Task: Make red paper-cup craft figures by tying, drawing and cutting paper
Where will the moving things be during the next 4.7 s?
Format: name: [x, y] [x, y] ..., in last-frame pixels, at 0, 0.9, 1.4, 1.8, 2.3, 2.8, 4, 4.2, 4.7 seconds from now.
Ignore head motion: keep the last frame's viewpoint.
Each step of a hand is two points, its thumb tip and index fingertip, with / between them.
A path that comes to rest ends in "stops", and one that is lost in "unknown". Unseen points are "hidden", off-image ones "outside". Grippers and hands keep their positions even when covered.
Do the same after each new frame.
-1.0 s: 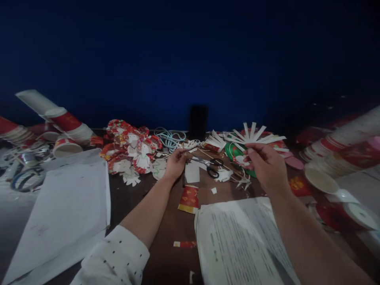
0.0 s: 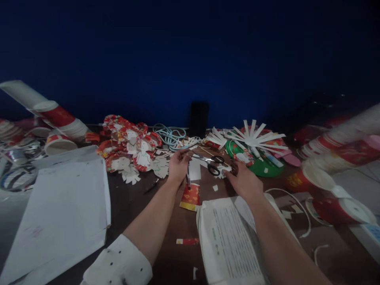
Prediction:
white paper cutout template: [224, 170] [194, 168] [190, 169] [191, 169] [193, 159] [197, 154] stops
white square paper piece: [195, 170] [195, 170] [195, 170] [192, 174] [193, 164] [195, 159] [194, 162] [194, 162] [196, 160]
left hand: [190, 153]/[188, 151] [180, 152]/[181, 150] [183, 153]/[185, 150] [183, 153]/[185, 150] [182, 153]/[183, 149] [186, 151]/[187, 149] [192, 152]/[190, 161] [192, 153]/[190, 160] [189, 150]/[192, 153]
right hand: [226, 170]/[233, 165] [201, 159]/[198, 159] [193, 161]/[191, 159] [200, 158]/[201, 157] [196, 159]/[198, 155] [200, 152]/[203, 159] [195, 157]/[196, 158] [194, 157]/[197, 159] [200, 153]/[199, 156]

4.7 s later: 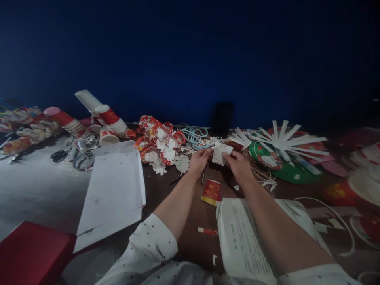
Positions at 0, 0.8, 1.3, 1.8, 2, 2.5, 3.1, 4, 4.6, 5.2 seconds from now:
pen with black grip: [205, 147] hidden hidden hidden hidden hidden hidden [194, 154] [194, 154] [197, 150]
white paper cutout template: [221, 154] [216, 151] [216, 152] [216, 152] [217, 154] [214, 155] [214, 158] [217, 167] [210, 165] [215, 167]
white square paper piece: [219, 158] [214, 157] [213, 158] [213, 159] [213, 160] [211, 162] [212, 165] [221, 185] [218, 179] [215, 173]
left hand: [212, 149]/[214, 152] [213, 150]/[211, 154] [214, 151]/[212, 155] [215, 151]/[212, 156] [211, 149]/[210, 155] [214, 151]/[212, 155] [213, 154]/[213, 154] [215, 176]/[215, 178] [216, 180]/[216, 180] [217, 181]/[217, 181]
right hand: [223, 152]/[221, 155] [226, 149]/[222, 156] [219, 154]/[219, 160] [219, 155]/[220, 161] [219, 155]/[221, 161] [218, 156]/[219, 162] [219, 158]/[218, 161] [222, 172]/[219, 172] [214, 159]/[212, 158] [203, 148]/[201, 146]

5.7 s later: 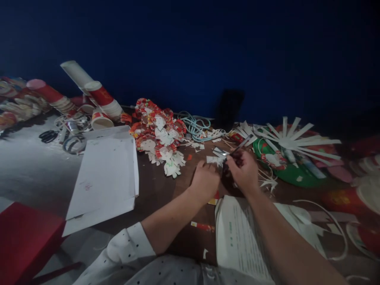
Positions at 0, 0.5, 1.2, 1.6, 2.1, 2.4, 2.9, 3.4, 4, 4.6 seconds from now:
pen with black grip: [239, 147] [235, 152] [233, 153] [234, 153] [244, 156] [241, 158] [239, 158] stops
left hand: [216, 176]/[216, 173] [217, 175]/[217, 172] [217, 175]/[218, 167] [217, 174]/[219, 166] [217, 175]/[219, 166] [216, 174]/[219, 165] [217, 172]/[218, 166] [217, 172]/[218, 165] [215, 172]/[218, 161] [213, 172]/[217, 158]
right hand: [228, 154]/[230, 151] [225, 159]/[228, 158] [223, 161]/[228, 160] [223, 161]/[227, 160] [231, 156]/[229, 154] [227, 157]/[225, 156] [226, 158]/[224, 156] stops

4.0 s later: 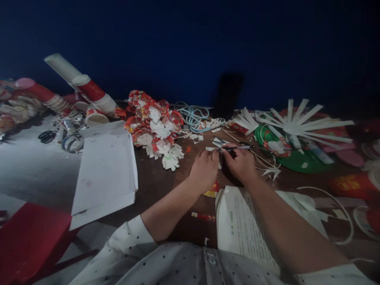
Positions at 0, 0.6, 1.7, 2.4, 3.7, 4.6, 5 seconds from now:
pen with black grip: [236, 148] [237, 147] [237, 147] [235, 152] [234, 155] [260, 155] [243, 165]
left hand: [214, 163]/[217, 152] [212, 163]/[216, 149] [213, 165]/[220, 159] stops
right hand: [223, 150]/[222, 149] [224, 150]/[223, 149] [226, 152]/[226, 150] [226, 156]/[226, 155] [226, 161]/[227, 162] [235, 159]/[234, 157] [228, 165]/[226, 163]

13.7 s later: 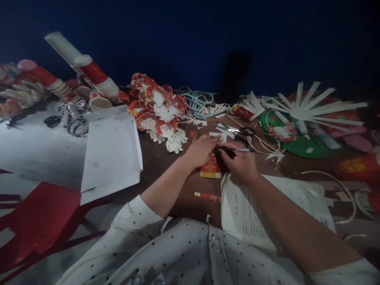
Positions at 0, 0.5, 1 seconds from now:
pen with black grip: [236, 150] [235, 153] [253, 154]
right hand: [220, 150]/[218, 146] [219, 151]/[217, 147] [240, 142]/[237, 135]

